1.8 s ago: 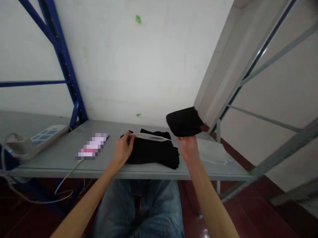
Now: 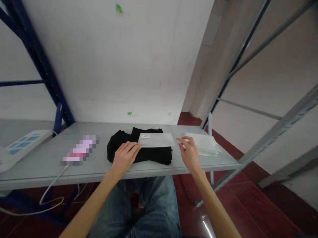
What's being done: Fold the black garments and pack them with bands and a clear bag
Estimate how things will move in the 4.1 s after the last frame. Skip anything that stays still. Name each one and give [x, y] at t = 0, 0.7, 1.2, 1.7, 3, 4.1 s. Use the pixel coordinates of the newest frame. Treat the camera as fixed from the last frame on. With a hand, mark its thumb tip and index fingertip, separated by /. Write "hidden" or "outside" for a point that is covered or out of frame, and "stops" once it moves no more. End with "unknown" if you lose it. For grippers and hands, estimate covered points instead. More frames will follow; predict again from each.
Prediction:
clear plastic bag with label: [156, 140] [193, 136] [195, 141] stops
black garment: hidden [148, 140] [148, 140] [143, 142] [142, 137] [146, 138]
left hand: [138, 148]/[140, 148] [152, 152]/[155, 150] [143, 146]/[143, 146] [129, 146]/[126, 144] [117, 134]/[111, 125] [117, 145]/[121, 141]
right hand: [180, 143]/[176, 140] [192, 142]/[191, 137] [190, 141]/[191, 136] [163, 132]/[160, 127] [168, 135]/[168, 136] [171, 153]/[167, 153]

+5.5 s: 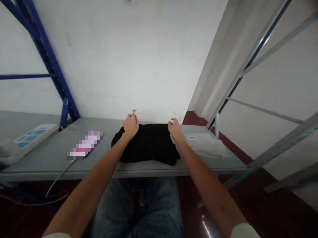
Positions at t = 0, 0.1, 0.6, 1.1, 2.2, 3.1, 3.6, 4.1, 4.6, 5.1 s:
left hand: [137, 118]/[137, 117] [142, 122]/[143, 121] [139, 141]/[142, 136] [140, 144]/[138, 134] [142, 135]/[142, 127] [138, 127]/[140, 125] [123, 130]/[122, 130] [123, 142]/[129, 139] [121, 149]/[122, 149] [121, 135]/[119, 138]
right hand: [170, 123]/[170, 121] [166, 124]/[166, 121] [142, 145]/[143, 138] [156, 151]/[165, 143] [159, 133]/[161, 128] [171, 131]/[168, 130] [160, 139]/[155, 136] [167, 157]/[163, 153] [174, 160]/[169, 154] [175, 140]/[172, 140]

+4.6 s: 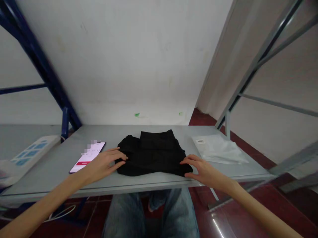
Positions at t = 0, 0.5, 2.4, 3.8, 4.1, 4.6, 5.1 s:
clear plastic bag with label: [215, 148] [215, 148] [215, 148] [215, 148] [215, 148] [208, 150] [176, 151]
left hand: [126, 163]/[127, 162] [125, 147]/[123, 148] [139, 134]/[135, 134] [153, 157]/[160, 154] [154, 157]/[161, 153] [155, 158]/[159, 150] [160, 152]/[162, 153]
right hand: [186, 171]/[180, 164] [185, 147]/[181, 148] [152, 144]/[155, 137] [161, 152]/[161, 143] [185, 150]/[185, 140] [203, 153]/[200, 153] [161, 154]/[158, 152]

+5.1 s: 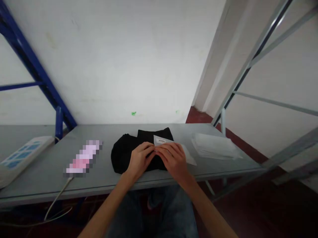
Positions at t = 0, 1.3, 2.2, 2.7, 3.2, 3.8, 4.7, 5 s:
clear plastic bag with label: [173, 148] [159, 138] [152, 133] [146, 129] [143, 136] stops
black garment: [149, 137] [149, 137] [149, 137] [149, 137] [161, 142] stops
left hand: [156, 150]/[158, 151] [152, 152]/[151, 154] [144, 146]/[150, 142] [142, 144]/[147, 140] [140, 146]/[145, 139] stops
right hand: [157, 152]/[154, 150] [173, 146]/[167, 145] [154, 141]/[152, 141] [153, 138]/[146, 135] [162, 146]/[167, 148] [160, 147]/[167, 143] [158, 145]/[162, 141] [166, 143]/[168, 140]

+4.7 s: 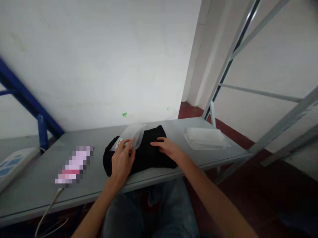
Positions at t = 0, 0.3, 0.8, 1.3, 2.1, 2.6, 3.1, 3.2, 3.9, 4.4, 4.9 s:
clear plastic bag with label: [130, 136] [131, 137] [141, 136] [142, 137] [138, 140] [139, 142] [141, 143] [140, 144] [150, 148] [149, 141] [147, 139]
black garment: [151, 140] [152, 141] [154, 141] [149, 141] [142, 140] [144, 142] [144, 143] [144, 144] [151, 148] [150, 141] [148, 139]
left hand: [132, 147]/[135, 139] [133, 148]/[137, 139] [147, 153]/[153, 141] [131, 148]/[137, 139] [144, 149]/[148, 144] [151, 150]/[155, 151] [147, 153]/[150, 154] [145, 154]/[149, 154] [134, 148]/[131, 144] [131, 140]/[128, 136] [146, 146]/[147, 137]
right hand: [150, 144]/[155, 140] [158, 142]/[160, 138] [155, 139]/[158, 134] unknown

